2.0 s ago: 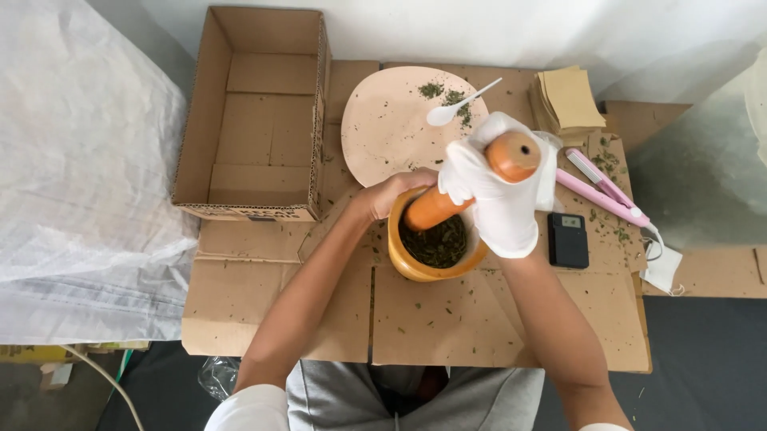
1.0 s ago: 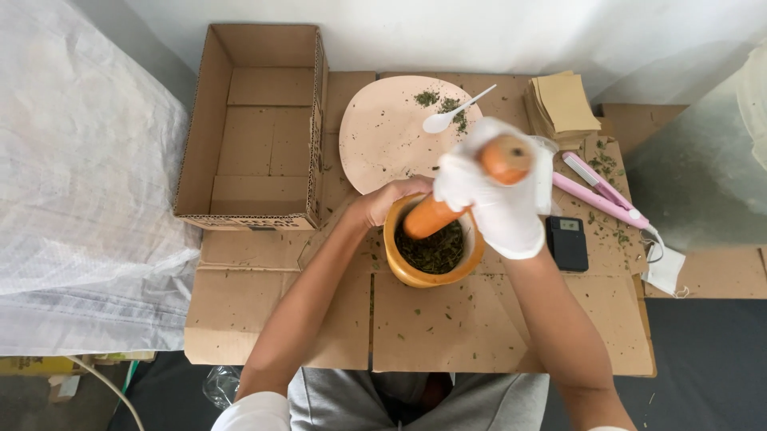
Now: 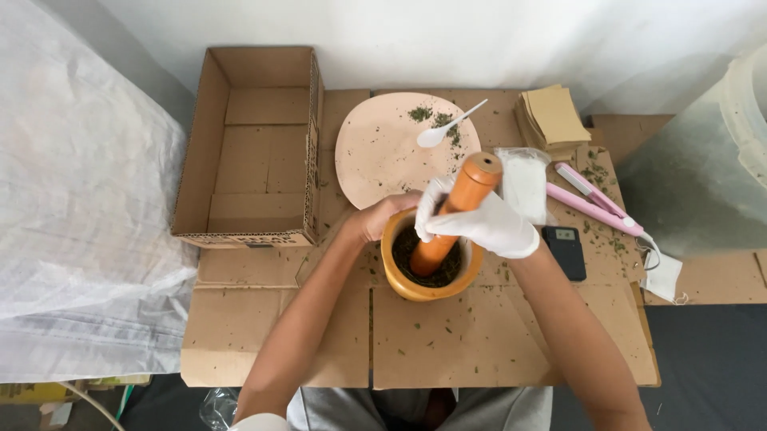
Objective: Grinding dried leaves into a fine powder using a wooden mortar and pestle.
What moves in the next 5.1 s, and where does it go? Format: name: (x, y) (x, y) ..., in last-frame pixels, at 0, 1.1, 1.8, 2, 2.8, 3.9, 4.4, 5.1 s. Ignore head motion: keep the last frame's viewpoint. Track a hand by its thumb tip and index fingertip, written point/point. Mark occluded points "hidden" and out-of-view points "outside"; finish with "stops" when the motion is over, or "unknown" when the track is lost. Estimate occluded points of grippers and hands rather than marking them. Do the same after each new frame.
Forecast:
wooden pestle: (453, 218) (453, 227) (452, 212) (445, 224) (448, 222) (437, 218) (444, 219) (444, 216)
left hand: (426, 200)/(443, 209) (442, 187)/(463, 188) (436, 198)/(458, 195) (434, 193)/(459, 196) (438, 194)/(461, 195) (429, 199)/(447, 199) (439, 201)/(458, 203) (425, 203)/(443, 209)
right hand: (417, 225)/(420, 211) (461, 252)/(463, 247) (422, 216)/(432, 215) (421, 219)/(431, 219) (419, 233)/(435, 226) (403, 238)/(418, 230) (411, 238)/(424, 230) (422, 204)/(445, 211)

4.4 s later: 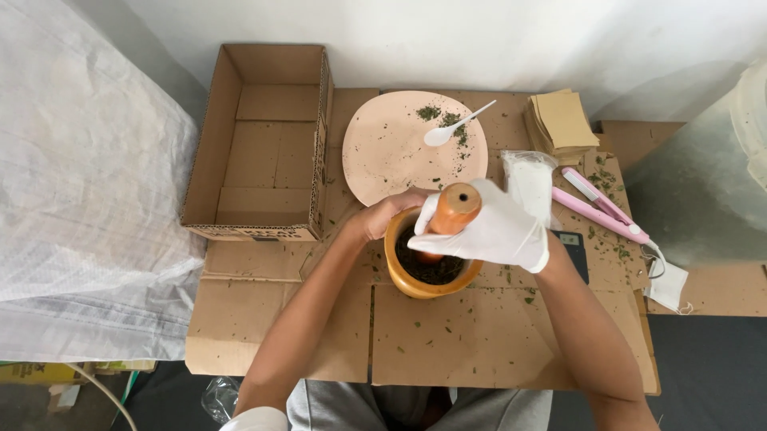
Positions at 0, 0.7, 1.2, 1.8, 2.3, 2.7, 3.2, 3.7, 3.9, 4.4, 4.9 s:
wooden pestle: (447, 221) (447, 218) (449, 219) (450, 233) (462, 233) (440, 230) (444, 219) (447, 227) (442, 226) (440, 231) (448, 226)
left hand: (443, 203)/(462, 205) (429, 205)/(447, 211) (439, 199)/(459, 208) (439, 203)/(459, 208) (436, 203)/(460, 203) (437, 205)/(457, 207) (436, 204)/(453, 206) (434, 205)/(452, 210) (429, 211)/(444, 214) (433, 202)/(450, 206) (435, 203)/(456, 212)
right hand: (413, 239)/(426, 232) (425, 206)/(448, 213) (410, 221)/(431, 225) (439, 229)/(430, 232) (417, 247)/(436, 242) (411, 237)/(434, 236) (410, 213)/(435, 223) (404, 224)/(427, 236) (404, 223)/(423, 231) (404, 229)/(418, 231) (415, 230)/(428, 231)

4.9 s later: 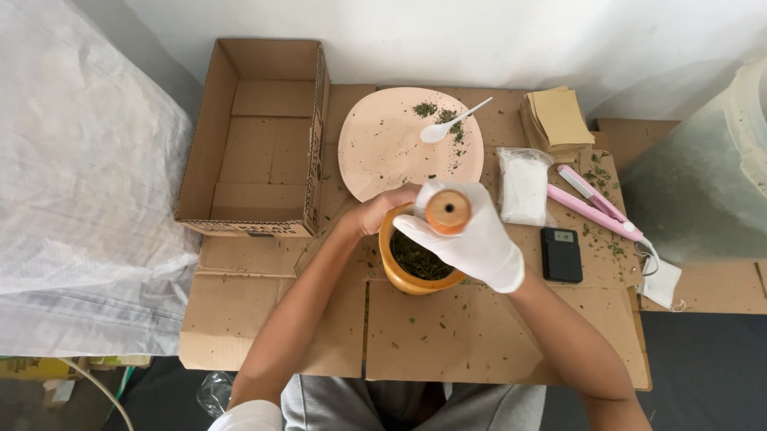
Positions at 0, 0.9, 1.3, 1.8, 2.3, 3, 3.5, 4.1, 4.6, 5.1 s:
right hand: (408, 225)/(421, 225) (403, 205)/(420, 222) (407, 216)/(439, 211) (398, 208)/(414, 224) (410, 200)/(433, 218) (400, 218)/(421, 235) (407, 207)/(421, 225) (393, 214)/(413, 217) (450, 179)/(460, 199) (404, 215)/(424, 222)

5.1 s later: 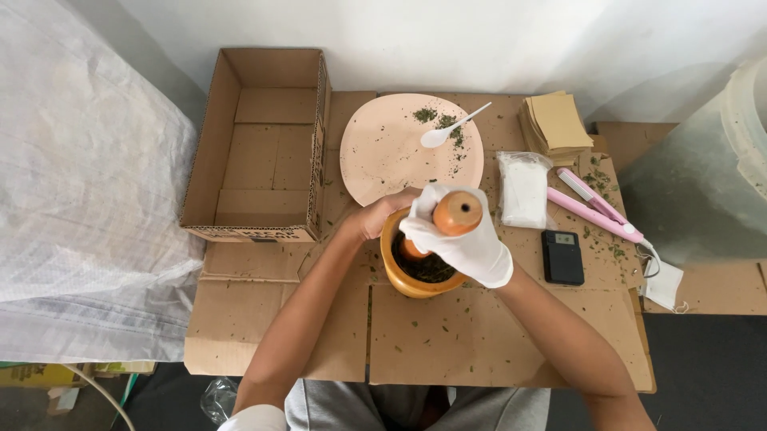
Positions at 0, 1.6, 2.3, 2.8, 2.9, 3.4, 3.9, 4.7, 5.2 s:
wooden pestle: (440, 227) (457, 227) (444, 234) (460, 223) (448, 225) (431, 222) (463, 241) (436, 215) (435, 214)
left hand: (426, 209)/(444, 212) (431, 204)/(452, 209) (426, 205)/(445, 214) (437, 206)/(460, 215) (433, 206)/(456, 213) (425, 202)/(444, 200) (435, 195)/(456, 199) (417, 194)/(429, 200) (419, 204)/(431, 205)
right hand: (406, 220)/(426, 227) (422, 229)/(438, 242) (418, 219)/(436, 233) (431, 200)/(453, 210) (412, 215)/(433, 222) (437, 194)/(439, 214) (415, 227)/(431, 237) (408, 200)/(420, 209) (408, 195)/(421, 198)

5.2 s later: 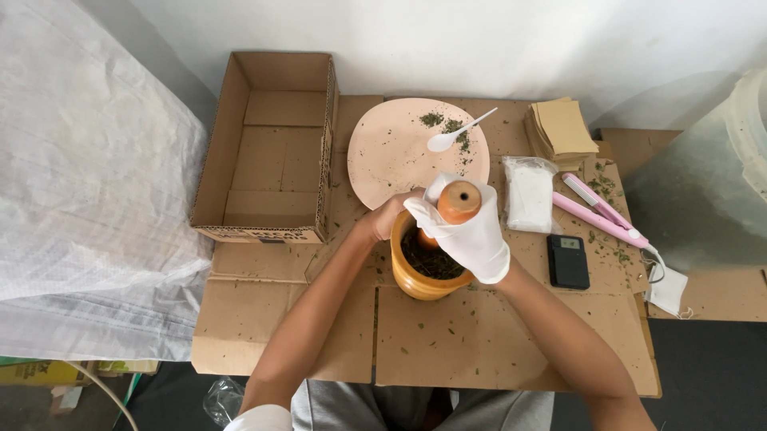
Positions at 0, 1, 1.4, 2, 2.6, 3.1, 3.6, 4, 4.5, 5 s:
wooden pestle: (447, 217) (466, 224) (446, 222) (458, 213) (442, 229) (453, 214) (464, 221) (465, 224) (454, 224) (460, 216)
left hand: (427, 207)/(438, 208) (441, 208)/(449, 215) (436, 203)/(438, 218) (439, 200)/(454, 206) (436, 199)/(455, 201) (432, 194)/(450, 196) (445, 198)/(467, 201) (450, 198)/(469, 202) (445, 198)/(463, 200) (441, 199)/(459, 205)
right hand: (420, 197)/(433, 201) (409, 203)/(440, 208) (408, 202)/(438, 219) (426, 194)/(442, 208) (410, 203)/(422, 217) (425, 206)/(440, 215) (442, 179)/(461, 206) (439, 206)/(449, 217) (426, 204)/(438, 209) (437, 188)/(454, 210)

